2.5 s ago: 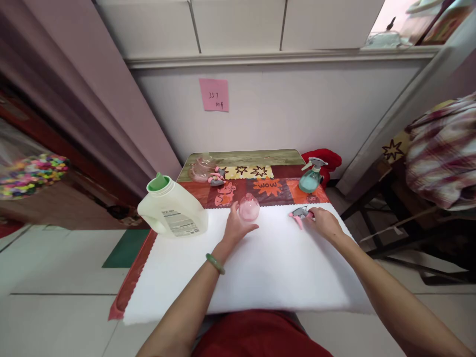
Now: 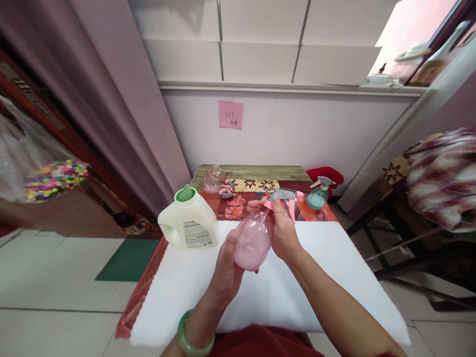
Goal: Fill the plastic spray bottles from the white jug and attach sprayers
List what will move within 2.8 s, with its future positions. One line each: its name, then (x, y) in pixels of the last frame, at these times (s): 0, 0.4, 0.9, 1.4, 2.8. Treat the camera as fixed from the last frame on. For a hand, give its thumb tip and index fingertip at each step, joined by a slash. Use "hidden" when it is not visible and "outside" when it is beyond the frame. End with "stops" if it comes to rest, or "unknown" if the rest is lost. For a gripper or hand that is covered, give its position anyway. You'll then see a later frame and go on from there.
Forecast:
pink translucent spray bottle: (254, 240) (253, 241) (265, 241) (266, 232) (284, 236)
pink and grey trigger sprayer with tube: (283, 198) (283, 199) (301, 195) (298, 194) (304, 206)
left hand: (233, 232)/(248, 228) (250, 251)/(259, 262) (237, 223)/(275, 231) (276, 254)/(246, 218) (275, 270)/(263, 233)
right hand: (276, 196)/(261, 202) (279, 198)/(265, 208) (304, 202)/(281, 205) (291, 193)/(278, 201) (276, 243)/(289, 227)

